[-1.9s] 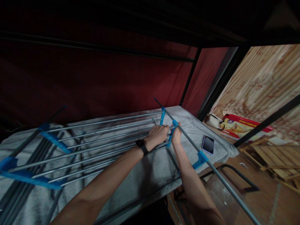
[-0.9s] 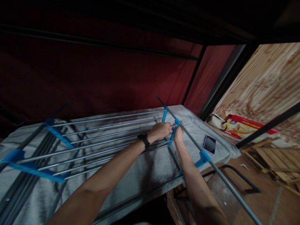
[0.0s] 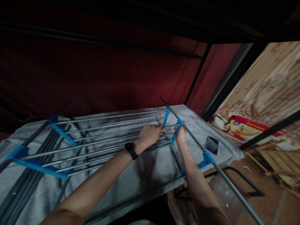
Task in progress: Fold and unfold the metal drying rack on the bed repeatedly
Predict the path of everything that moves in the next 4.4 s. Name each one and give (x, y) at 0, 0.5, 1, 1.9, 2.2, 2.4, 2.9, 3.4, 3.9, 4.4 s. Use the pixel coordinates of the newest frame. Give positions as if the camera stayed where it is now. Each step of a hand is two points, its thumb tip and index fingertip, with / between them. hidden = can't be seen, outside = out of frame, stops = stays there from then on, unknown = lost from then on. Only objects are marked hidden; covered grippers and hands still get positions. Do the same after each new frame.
metal drying rack with blue connectors: (124, 145) (124, 144) (124, 144) (125, 144) (125, 145) (126, 145) (126, 148) (109, 156) (114, 152) (114, 152)
silver metal rod: (118, 137) (119, 137) (119, 138) (118, 138) (117, 138) (120, 139) (125, 138) (117, 142) (121, 140) (120, 141)
left hand: (163, 131)/(160, 129) (163, 131)/(160, 130) (164, 130)/(160, 130) (166, 130)/(163, 131) (166, 130)/(163, 132) (166, 130)/(163, 132) (161, 136)/(160, 130) (54, 157)/(68, 153) outside/(31, 161) outside/(29, 163)

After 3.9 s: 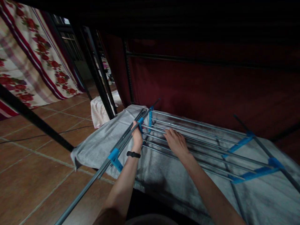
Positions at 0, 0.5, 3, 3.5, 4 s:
right hand: (165, 136)/(165, 134) (165, 135)/(166, 136) (174, 138)/(178, 138) (176, 139)/(177, 137) (242, 186)/(240, 183)

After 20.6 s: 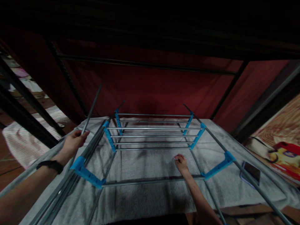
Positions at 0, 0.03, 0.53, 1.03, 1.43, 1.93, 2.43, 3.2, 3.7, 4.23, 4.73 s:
silver metal rod: (84, 130) (84, 129) (103, 125) (141, 134) (151, 145) (156, 157) (159, 171) (159, 172) (159, 168) (159, 168) (156, 169)
left hand: (89, 131)/(87, 137) (90, 130)/(87, 136) (111, 127)/(109, 127) (147, 139)/(147, 139) (157, 149)/(156, 148) (156, 161)/(156, 160) (156, 175)/(157, 172) (154, 176)/(155, 175) (152, 173)/(154, 171) (151, 174)/(154, 172) (152, 174)/(154, 169)

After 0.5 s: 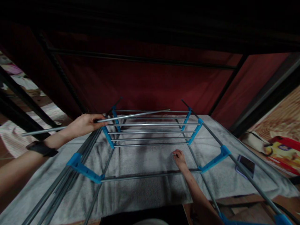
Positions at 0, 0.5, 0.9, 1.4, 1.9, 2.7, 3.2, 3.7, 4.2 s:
silver metal rod: (98, 121) (138, 130) (149, 141) (154, 153) (157, 166) (157, 167) (157, 163) (157, 163) (152, 164)
left hand: (107, 123)/(105, 124) (144, 135)/(144, 135) (154, 144)/(154, 144) (154, 156)/(154, 156) (154, 170)/(155, 167) (151, 170)/(152, 170) (149, 168)/(151, 166) (148, 169)/(151, 167) (149, 168)/(150, 164)

